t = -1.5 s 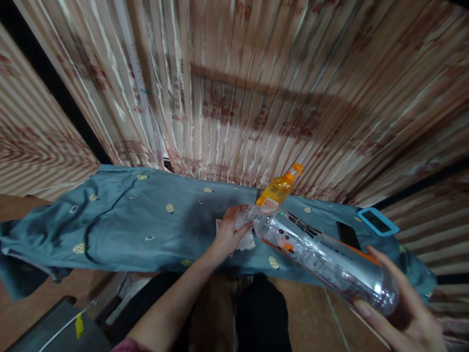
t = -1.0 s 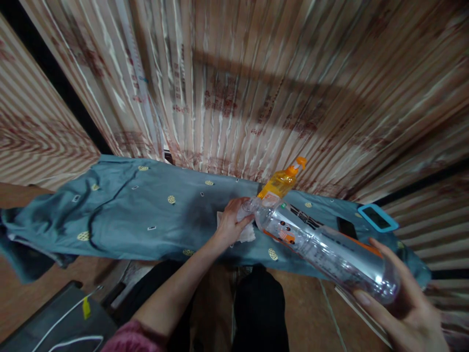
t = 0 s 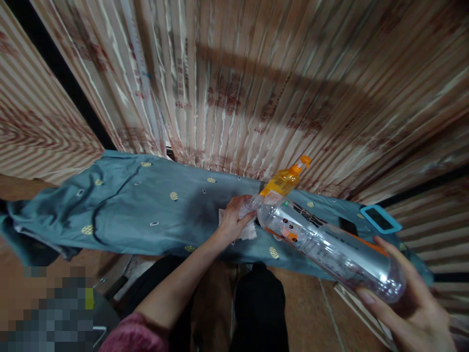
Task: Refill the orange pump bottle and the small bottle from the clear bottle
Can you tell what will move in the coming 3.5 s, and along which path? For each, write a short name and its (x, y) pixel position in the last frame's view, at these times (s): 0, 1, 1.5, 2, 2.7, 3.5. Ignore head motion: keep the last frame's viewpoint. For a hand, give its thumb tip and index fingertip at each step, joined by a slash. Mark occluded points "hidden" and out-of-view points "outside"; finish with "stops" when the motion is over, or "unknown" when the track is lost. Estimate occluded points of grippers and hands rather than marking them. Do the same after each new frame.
large clear bottle with silver and orange label: (331, 248) (332, 248) (333, 248) (333, 247) (328, 241) (323, 235)
right hand: (352, 281)/(374, 242) (353, 280)/(375, 242) (354, 280)/(376, 241) (355, 280)/(376, 240) (353, 276)/(374, 237) (355, 268)/(365, 229)

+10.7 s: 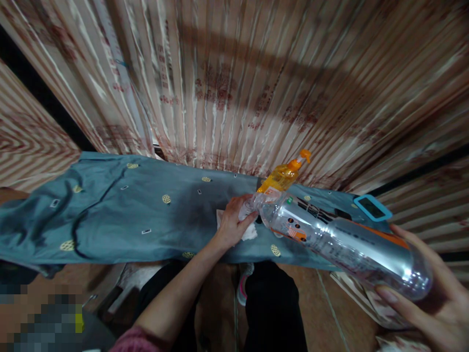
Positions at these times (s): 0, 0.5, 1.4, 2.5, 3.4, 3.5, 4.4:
right hand: (371, 278)/(397, 233) (371, 277)/(398, 231) (373, 278)/(401, 230) stops

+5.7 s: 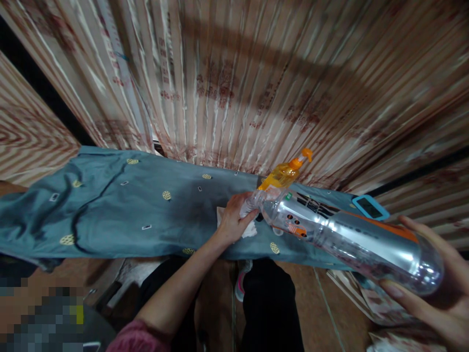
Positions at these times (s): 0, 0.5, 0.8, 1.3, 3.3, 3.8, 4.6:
large clear bottle with silver and orange label: (350, 237) (351, 237) (350, 237) (351, 237) (302, 239) (297, 245) (196, 256)
left hand: (258, 210)/(254, 196) (258, 210)/(254, 196) (258, 210)/(255, 196) (258, 211)/(255, 196) (257, 212)/(254, 194) (256, 214)/(252, 194) (207, 278)/(206, 268)
right hand: (374, 275)/(405, 224) (374, 274)/(405, 224) (377, 274)/(409, 223) (376, 274)/(406, 221) (333, 265)/(325, 248) (327, 270)/(304, 257) (241, 274)/(215, 266)

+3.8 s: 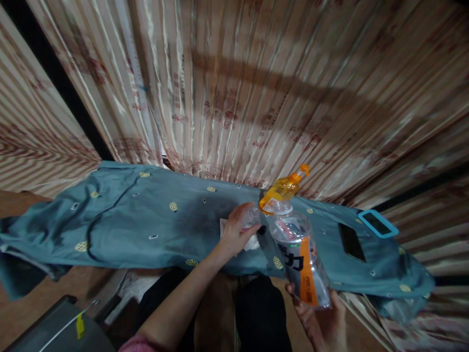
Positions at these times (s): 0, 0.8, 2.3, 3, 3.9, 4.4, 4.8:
large clear bottle with silver and orange label: (299, 256) (202, 262) (201, 210) stops
black bottle cap: hidden (265, 231) (264, 211) (255, 208) stops
left hand: (259, 225)/(255, 206) (211, 284)/(210, 276) (228, 241)/(221, 214) (252, 229)/(250, 208) stops
right hand: (331, 284)/(308, 271) (243, 283)/(219, 276) (264, 218)/(257, 206) (248, 213)/(257, 209) (253, 216)/(253, 211) stops

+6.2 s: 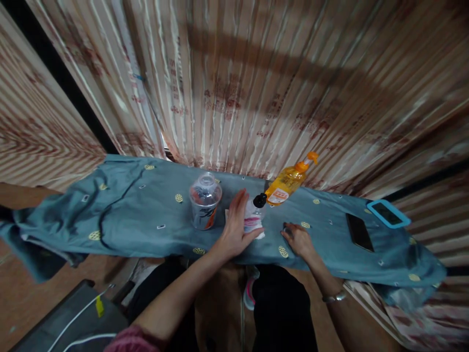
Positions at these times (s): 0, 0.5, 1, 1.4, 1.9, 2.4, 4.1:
black bottle cap: (259, 200) (259, 200) (259, 200) (259, 200) (259, 200) (259, 200) (253, 193)
translucent white bottle cap: (285, 231) (261, 192) (221, 180) (215, 180) (218, 181) (218, 181) (204, 180)
left hand: (262, 230)/(249, 196) (221, 204)/(182, 173) (221, 205)/(200, 181) (222, 206)/(202, 182) (222, 206)/(203, 182) (222, 206)/(203, 181) (252, 223)/(245, 209)
right hand: (282, 231)/(284, 226) (255, 201)/(256, 184) (222, 189)/(214, 174) (217, 189)/(214, 183) (209, 187)/(214, 180) (206, 186)/(214, 177) (251, 218)/(252, 220)

